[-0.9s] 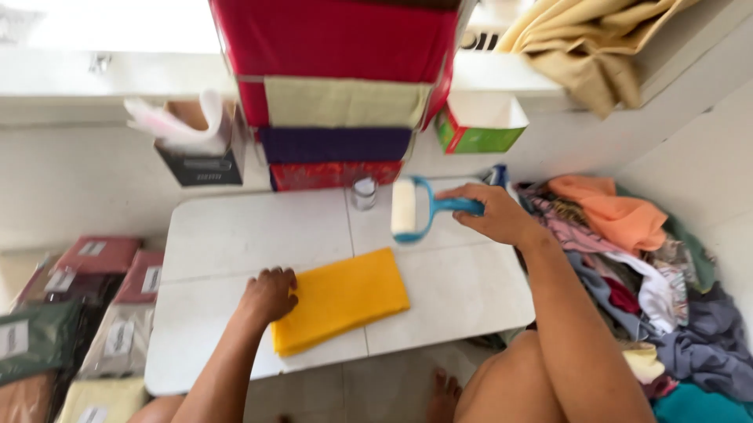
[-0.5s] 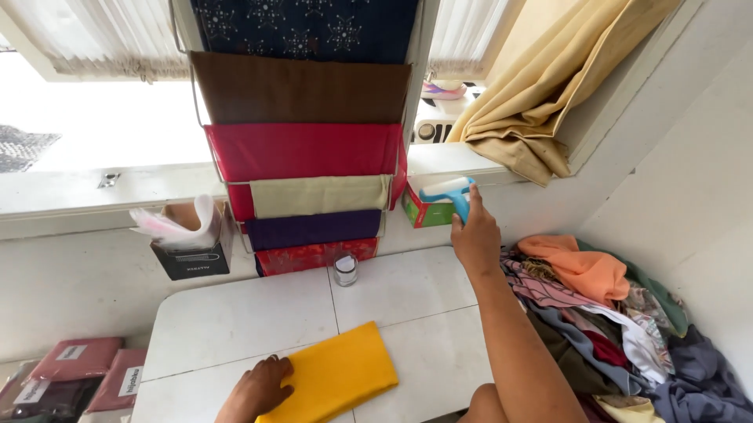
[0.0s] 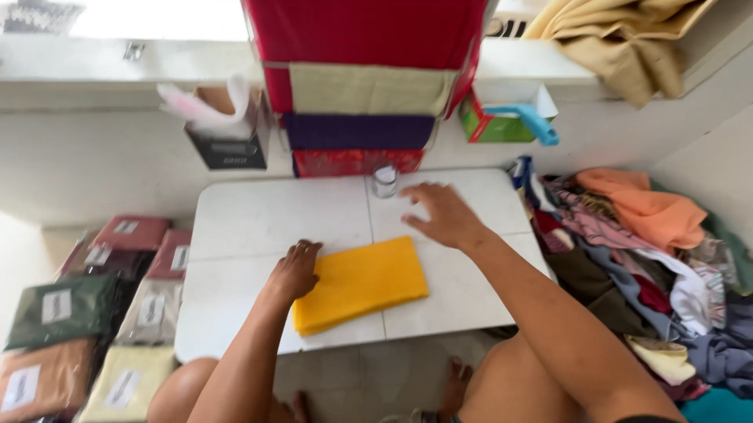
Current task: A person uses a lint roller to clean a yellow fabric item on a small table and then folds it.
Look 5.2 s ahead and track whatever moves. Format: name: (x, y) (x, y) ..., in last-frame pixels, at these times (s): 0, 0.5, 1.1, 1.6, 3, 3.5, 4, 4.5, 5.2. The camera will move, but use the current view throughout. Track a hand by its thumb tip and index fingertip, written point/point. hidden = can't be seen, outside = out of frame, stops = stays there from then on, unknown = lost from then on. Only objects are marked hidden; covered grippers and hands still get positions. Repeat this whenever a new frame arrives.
blue lint roller: (518, 116) (518, 116) (518, 116) (518, 116) (364, 246) (411, 237) (414, 240) (407, 260) (308, 292)
folded yellow fabric: (360, 283) (364, 284) (357, 266) (351, 275) (357, 272) stops
left hand: (315, 278)/(318, 247) (318, 281)/(326, 265) (310, 302)/(319, 297) (303, 305)/(308, 273) (308, 300)/(311, 264) (306, 305)/(311, 269) (307, 303)/(313, 267) (306, 310)/(312, 293) (291, 274)/(287, 255)
right hand: (407, 219)/(402, 194) (407, 259)/(403, 250) (433, 282)/(427, 280) (410, 284)/(402, 270) (385, 242)/(370, 233) (432, 230)/(416, 221) (440, 240)/(422, 227) (434, 260)/(417, 247) (330, 288)/(315, 278)

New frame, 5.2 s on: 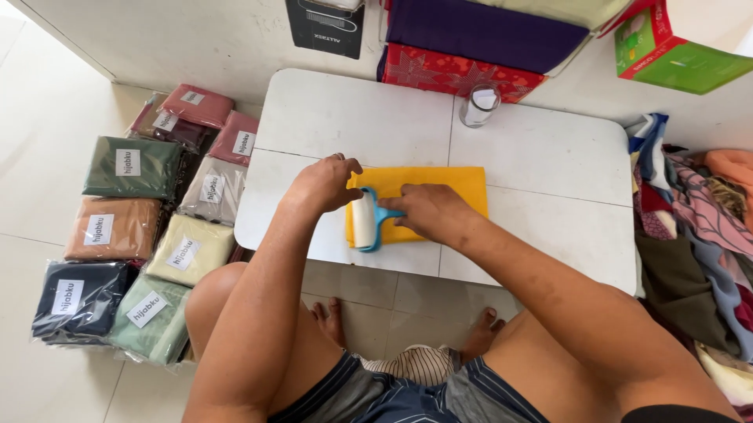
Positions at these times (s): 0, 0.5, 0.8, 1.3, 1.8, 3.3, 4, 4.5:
blue lint roller: (371, 219) (409, 181) (417, 184) (385, 192) (509, 199) (517, 184) (379, 178) outside
left hand: (357, 195)/(356, 173) (344, 181)/(346, 164) (342, 180)/(345, 165) (349, 182)/(365, 170) (367, 227)/(376, 198) (354, 235)/(363, 207) (349, 184)/(360, 166) (396, 216)/(393, 178)
right hand: (398, 222)/(383, 206) (437, 185)/(423, 168) (443, 184)/(429, 172) (413, 195)/(397, 179) (541, 203)/(526, 190) (550, 189)/(535, 173) (403, 174)/(392, 161) outside

